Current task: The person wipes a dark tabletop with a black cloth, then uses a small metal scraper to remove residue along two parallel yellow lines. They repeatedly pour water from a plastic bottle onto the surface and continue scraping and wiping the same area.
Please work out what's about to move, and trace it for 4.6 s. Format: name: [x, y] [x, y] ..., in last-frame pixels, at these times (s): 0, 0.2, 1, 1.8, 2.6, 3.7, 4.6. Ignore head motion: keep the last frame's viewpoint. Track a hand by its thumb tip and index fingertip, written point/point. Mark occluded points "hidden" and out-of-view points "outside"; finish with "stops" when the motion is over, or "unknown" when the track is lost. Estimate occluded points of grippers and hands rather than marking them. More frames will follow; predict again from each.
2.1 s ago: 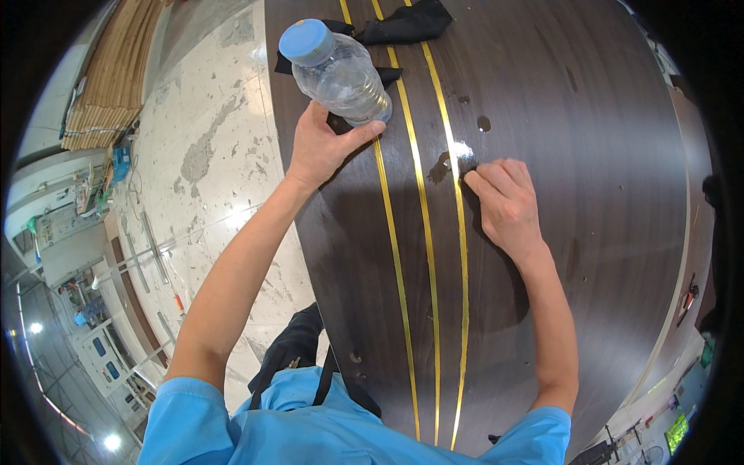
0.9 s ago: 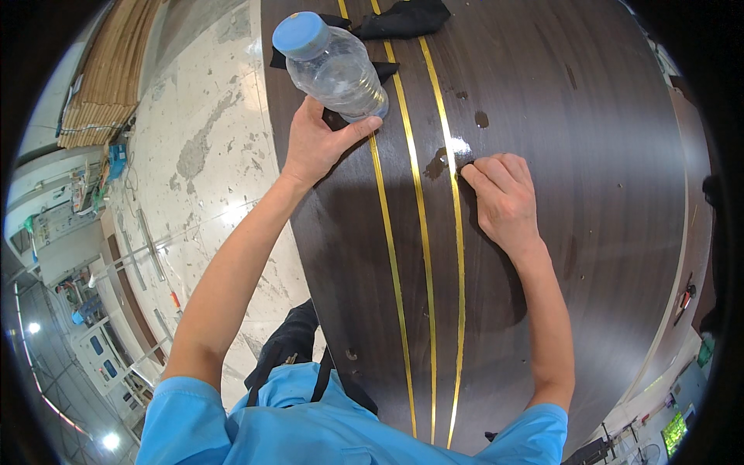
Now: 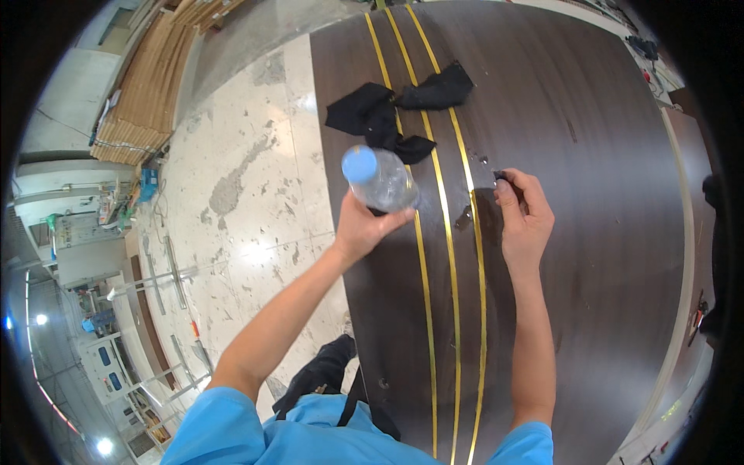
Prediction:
clear plastic bottle with blue cap: [382, 181] [410, 149] [565, 160] [565, 160] [557, 207] [447, 405] [499, 249]
large black cloth: [389, 108] [389, 108] [380, 151] [381, 304] [407, 252] stops
small metal scraper blade: [500, 177] [528, 172] [518, 290] [410, 395] [548, 424] [551, 412] [504, 310]
left hand: [411, 206]/[395, 176] [440, 194]/[426, 158] [381, 159]/[384, 143] [394, 291]/[393, 276] [552, 192]/[546, 131] [408, 384]/[429, 359] [519, 233]/[491, 165]
right hand: [501, 183]/[500, 173] [529, 182]/[528, 169] [509, 304]/[517, 290] [406, 398]/[415, 387] [543, 429]/[548, 424] [544, 416]/[550, 411] [509, 314]/[508, 309]

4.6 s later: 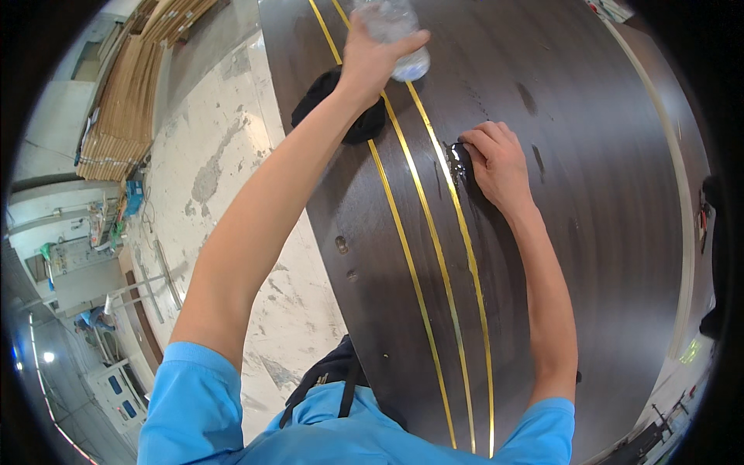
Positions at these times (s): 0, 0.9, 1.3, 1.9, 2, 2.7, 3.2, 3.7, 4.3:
clear plastic bottle with blue cap: [395, 31] [433, 47] stops
small metal scraper blade: [462, 143] [445, 141] [446, 142] [445, 143] [446, 143] [453, 155] [457, 189] [461, 159] [451, 158]
left hand: [426, 40]/[388, 11] [352, 108]/[336, 87] stops
right hand: [469, 147]/[464, 139] [461, 145]/[450, 140] [464, 148]/[450, 140] [466, 152]/[452, 145] [466, 155]/[453, 148] [471, 168]/[456, 159] [475, 191]/[463, 181] [473, 164]/[467, 156] [466, 168]/[455, 160]

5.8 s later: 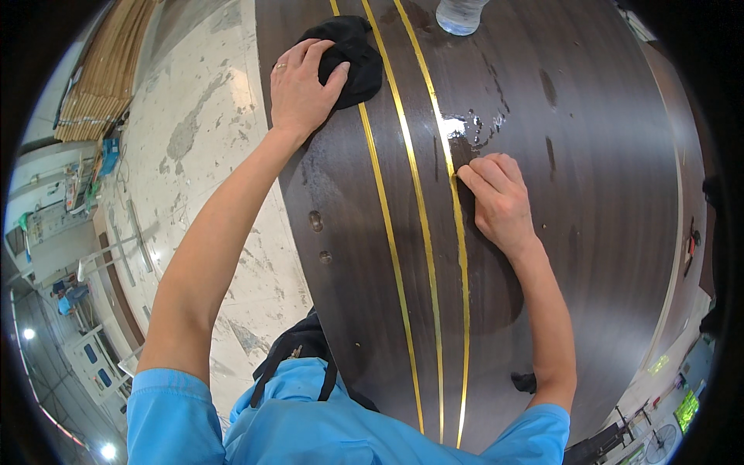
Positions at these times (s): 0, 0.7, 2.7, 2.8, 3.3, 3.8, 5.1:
large black cloth: [343, 63] [343, 62] [340, 61] [341, 61] [341, 62] [455, 193] [352, 99]
small metal scraper blade: [458, 172] [461, 189] [467, 254] [467, 255] [468, 262] [530, 243] [463, 140]
left hand: [344, 66]/[329, 42] [343, 66]/[329, 42] [341, 63]/[327, 38] [341, 64]/[327, 39] [344, 66]/[336, 43] [446, 224]/[465, 191] [336, 109]/[345, 89]
right hand: [476, 184]/[464, 171] [478, 202]/[467, 190] [480, 266]/[473, 253] [480, 269]/[473, 257] [480, 276]/[474, 265] [528, 247]/[532, 242] [476, 147]/[468, 138]

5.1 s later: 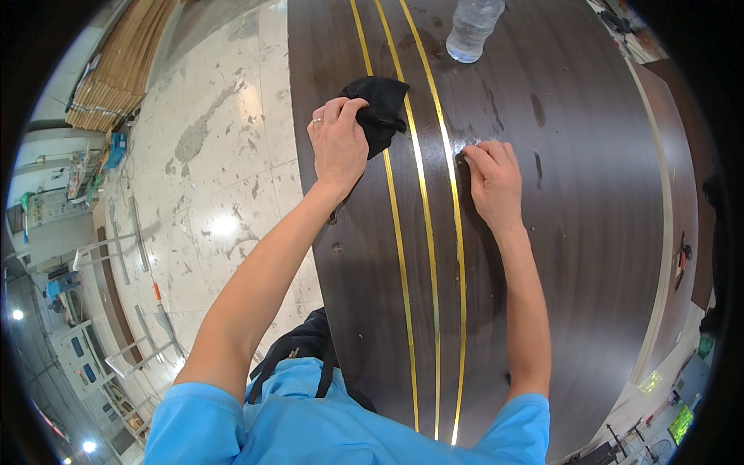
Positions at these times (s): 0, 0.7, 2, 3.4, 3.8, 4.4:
large black cloth: [370, 113] [371, 114] [388, 110] [379, 112] stops
small metal scraper blade: [462, 153] [457, 157] [502, 216] [435, 157] [434, 147] [436, 151]
left hand: [353, 121]/[363, 104] [355, 120]/[364, 104] [397, 130]/[394, 100] [431, 161]/[432, 152] [429, 149]/[431, 144] [431, 153]/[435, 148]
right hand: [473, 160]/[466, 152] [471, 163]/[461, 154] [507, 225]/[506, 215] [485, 296]/[491, 280] [501, 317]/[509, 304] [498, 316]/[505, 304]

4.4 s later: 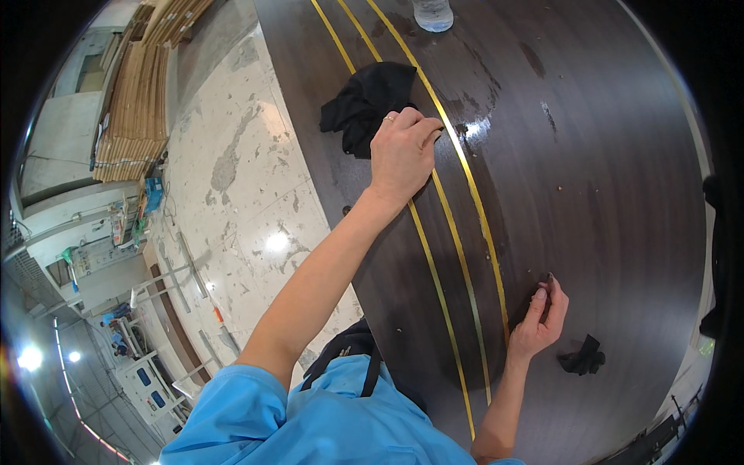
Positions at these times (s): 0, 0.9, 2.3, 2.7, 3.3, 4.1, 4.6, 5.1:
clear plastic bottle with blue cap: [432, 12] [432, 12] [484, 309] [469, 224] [606, 186] [624, 150] stops
small metal scraper blade: [439, 129] [437, 126] [384, 181] [371, 179] [433, 134] [440, 132] [439, 141] [438, 132]
left hand: [435, 133]/[438, 127] [433, 128]/[433, 122] [384, 185]/[385, 172] [374, 183]/[373, 170] [430, 138]/[429, 131] [432, 134]/[435, 130] [433, 141]/[437, 136] [431, 135]/[435, 131]
right hand: [542, 292]/[548, 278] [540, 292]/[547, 277] [467, 303]/[491, 294] [448, 219]/[479, 220] [584, 185]/[614, 167] [602, 222]/[628, 210] [605, 250]/[624, 237] [606, 251]/[621, 236]

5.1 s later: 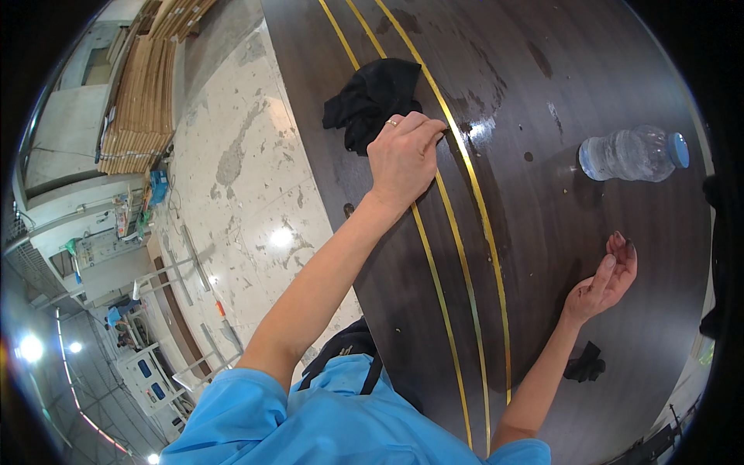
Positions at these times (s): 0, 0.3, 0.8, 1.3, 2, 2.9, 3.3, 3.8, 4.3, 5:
small metal scraper blade: [443, 130] [444, 134] [444, 131] [446, 133] [450, 145] [457, 164] [453, 161] [441, 130] [445, 130] [449, 140]
left hand: [436, 133]/[440, 130] [437, 136]/[441, 132] [436, 133]/[441, 129] [436, 136]/[444, 131] [437, 147]/[448, 142] [444, 168]/[454, 161] [443, 162]/[447, 156] [434, 133]/[438, 126] [437, 134]/[444, 127] [434, 148]/[447, 138]

